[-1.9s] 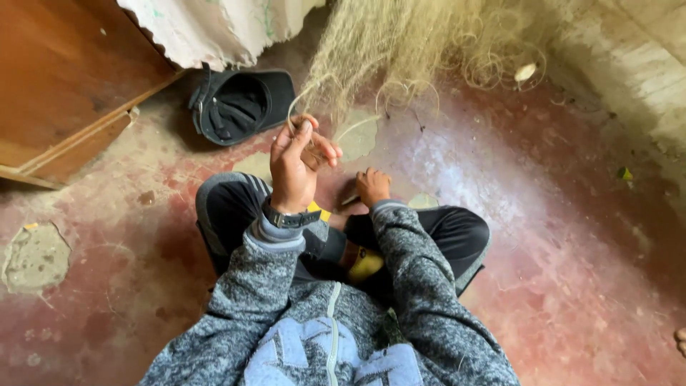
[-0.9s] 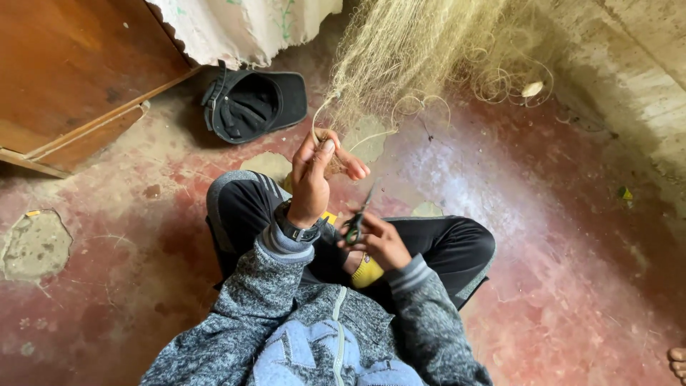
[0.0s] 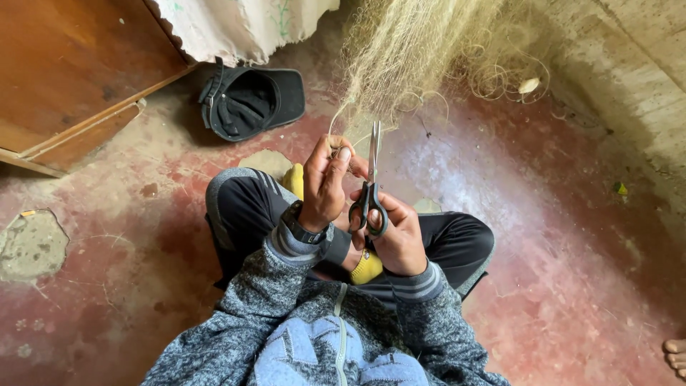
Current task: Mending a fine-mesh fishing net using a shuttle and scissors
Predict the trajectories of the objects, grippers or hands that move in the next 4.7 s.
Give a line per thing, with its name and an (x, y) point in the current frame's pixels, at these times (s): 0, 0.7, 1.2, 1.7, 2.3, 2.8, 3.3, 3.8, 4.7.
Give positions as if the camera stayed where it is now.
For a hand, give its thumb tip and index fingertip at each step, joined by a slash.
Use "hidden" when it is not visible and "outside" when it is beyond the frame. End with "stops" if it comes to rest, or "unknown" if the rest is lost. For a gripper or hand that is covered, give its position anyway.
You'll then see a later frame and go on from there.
black-handled scissors: (371, 191) (370, 191) (391, 211) (386, 210) (393, 210) (394, 189) (392, 195) (380, 211) (384, 192)
left hand: (342, 150)/(351, 155) (341, 152)/(351, 158) (334, 147)/(342, 152) (337, 154)/(345, 155) (355, 147)/(362, 141) (344, 148)/(357, 143) (335, 146)/(343, 148) (331, 150)/(341, 152) (329, 153)/(339, 153)
right hand: (372, 212)/(353, 195) (371, 211)/(354, 197) (397, 248)/(375, 224) (390, 242)/(374, 222) (391, 241)/(380, 219) (397, 210)/(408, 190) (386, 219)/(399, 195) (392, 245)/(371, 224) (380, 220)/(389, 194)

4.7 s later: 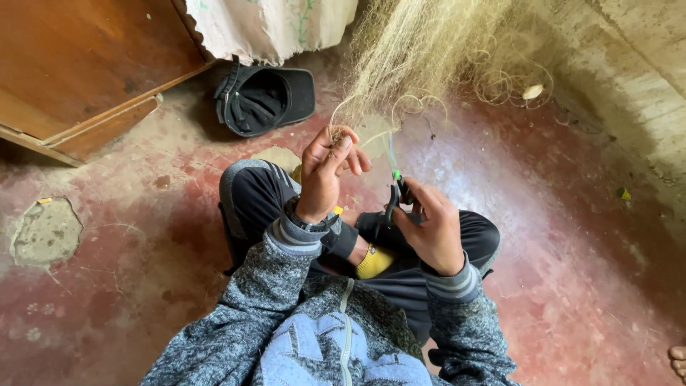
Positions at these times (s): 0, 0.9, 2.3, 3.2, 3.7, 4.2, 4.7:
black-handled scissors: (396, 179) (388, 173) (450, 166) (387, 192) stops
pale fine-mesh fishing net: (420, 48) (418, 47) (417, 47) (427, 38) (441, 41) (448, 42) (450, 41)
left hand: (346, 139)/(354, 140) (352, 145)/(359, 147) (328, 132)/(340, 134) (342, 126)/(349, 140) (358, 113)/(352, 130) (373, 117)/(375, 111) (366, 117)/(372, 124)
right hand: (391, 205)/(401, 181) (392, 197)/(397, 172) (447, 186)/(449, 178) (410, 126)/(398, 110) (417, 127)/(408, 119) (427, 132)/(420, 125) (426, 136)/(419, 130)

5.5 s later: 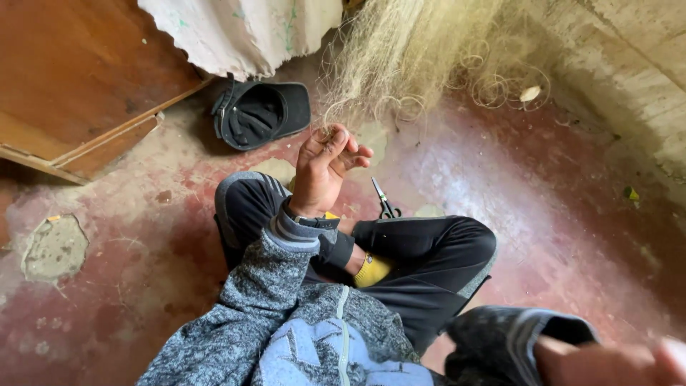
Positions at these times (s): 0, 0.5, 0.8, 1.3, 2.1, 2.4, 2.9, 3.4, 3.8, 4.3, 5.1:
orange-yellow netting shuttle: hidden (410, 134) (394, 120) (370, 127) (420, 131) (423, 145) (382, 163) (431, 150) (431, 155) (415, 161) (414, 163)
pale fine-mesh fishing net: (413, 51) (406, 47) (392, 49) (401, 50) (398, 58) (393, 58) (391, 62) (396, 60) (400, 62) (397, 63) (394, 63)
left hand: (340, 132)/(344, 140) (337, 136)/(341, 135) (330, 136)/(335, 122) (334, 142)/(344, 143) (322, 139)/(328, 146) (322, 142)/(329, 151) (330, 148)/(333, 149) (314, 140)/(320, 150) (328, 142)/(331, 127) (332, 147)/(331, 130) (327, 152)/(336, 142)
right hand: (612, 308)/(558, 221) (408, 161)/(392, 137) (393, 140)/(377, 120) (390, 146)/(372, 125) (407, 144)/(402, 128) (388, 149)/(385, 134) (335, 154)/(335, 148) (394, 132)/(390, 133) (394, 134)/(390, 135) (377, 144)/(373, 142) (380, 152)/(374, 148)

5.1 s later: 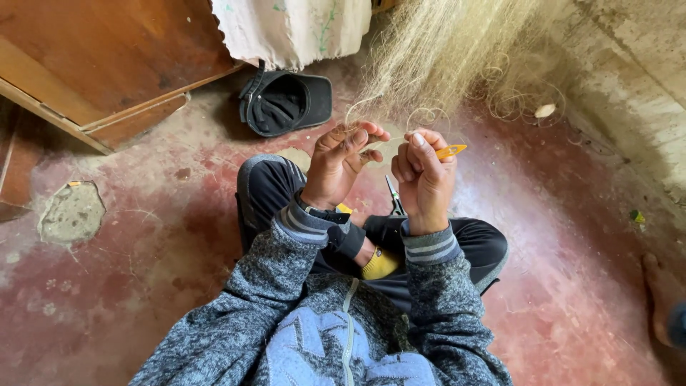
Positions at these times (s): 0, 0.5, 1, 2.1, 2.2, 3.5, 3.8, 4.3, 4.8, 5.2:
orange-yellow netting shuttle: (447, 152) (443, 154) (456, 170) (412, 123) (406, 118) (389, 112) (379, 139) (385, 201) (422, 173) (423, 157)
pale fine-mesh fishing net: (439, 56) (437, 56) (437, 57) (441, 51) (439, 48) (444, 52) (452, 59) (462, 62) (476, 61) (478, 64)
left hand: (364, 135)/(373, 127) (364, 135)/(369, 135) (340, 117)/(346, 123) (347, 117)/(352, 122) (348, 119)/(353, 123) (364, 129)/(368, 132) (367, 126)/(371, 131) (384, 132)/(387, 133) (400, 143)/(404, 141) (403, 145)/(405, 145)
right hand: (415, 139)/(410, 135) (410, 140)/(404, 137) (485, 152)/(440, 137) (411, 117)/(409, 107) (405, 111)/(403, 108) (395, 115)/(383, 104) (368, 187)/(370, 171) (397, 202)/(382, 189) (423, 179)/(429, 165) (430, 161)/(427, 152)

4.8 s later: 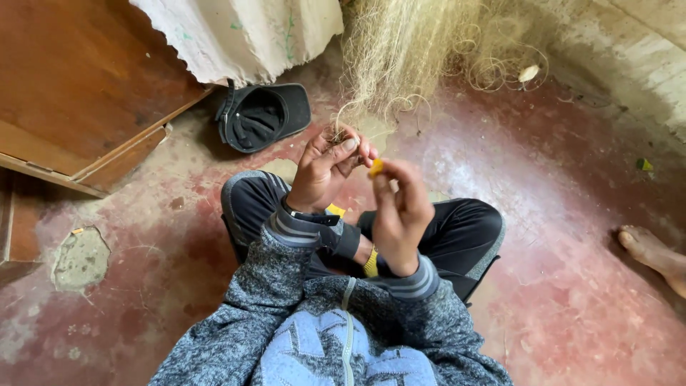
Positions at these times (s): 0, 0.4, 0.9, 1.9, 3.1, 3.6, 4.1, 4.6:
orange-yellow netting shuttle: (376, 168) (382, 151) (378, 147) (371, 145) (394, 159) (426, 197) (379, 161) (371, 172)
pale fine-mesh fishing net: (409, 46) (412, 48) (408, 47) (407, 48) (405, 50) (396, 51) (391, 53) (391, 55)
left hand: (353, 142)/(357, 139) (357, 143)/(358, 142) (356, 145)/(359, 145) (353, 146)/(356, 144) (352, 142)/(356, 144) (339, 139)/(343, 140) (334, 129)/(333, 127) (337, 127)/(339, 124)
right hand: (379, 174)/(381, 159) (388, 154)/(385, 145) (388, 148)/(381, 143) (378, 148)/(375, 133) (392, 158)/(386, 149) (425, 196)/(425, 198) (363, 160)/(356, 155) (359, 171)/(347, 165)

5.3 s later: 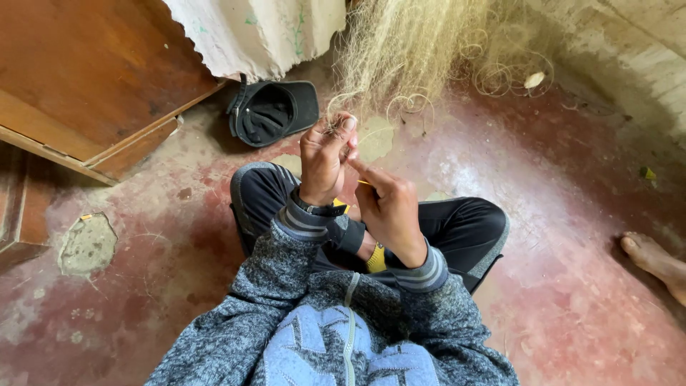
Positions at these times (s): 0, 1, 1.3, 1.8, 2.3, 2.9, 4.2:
orange-yellow netting shuttle: (364, 182) (392, 178) (388, 173) (395, 169) (393, 175) (401, 169) (364, 100)
pale fine-mesh fishing net: (409, 48) (413, 45) (411, 41) (409, 35) (402, 33) stops
left hand: (352, 120)/(354, 118) (356, 125)/(359, 119) (341, 105)/(347, 125) (358, 115)/(339, 132) (364, 114)/(346, 112) (361, 121)/(358, 112) (347, 102)/(350, 97)
right hand: (366, 187)/(348, 163) (384, 178)/(368, 159) (375, 170)/(360, 149) (382, 169)/(371, 154) (382, 173)/(371, 155) (383, 163)/(381, 130) (366, 102)/(361, 93)

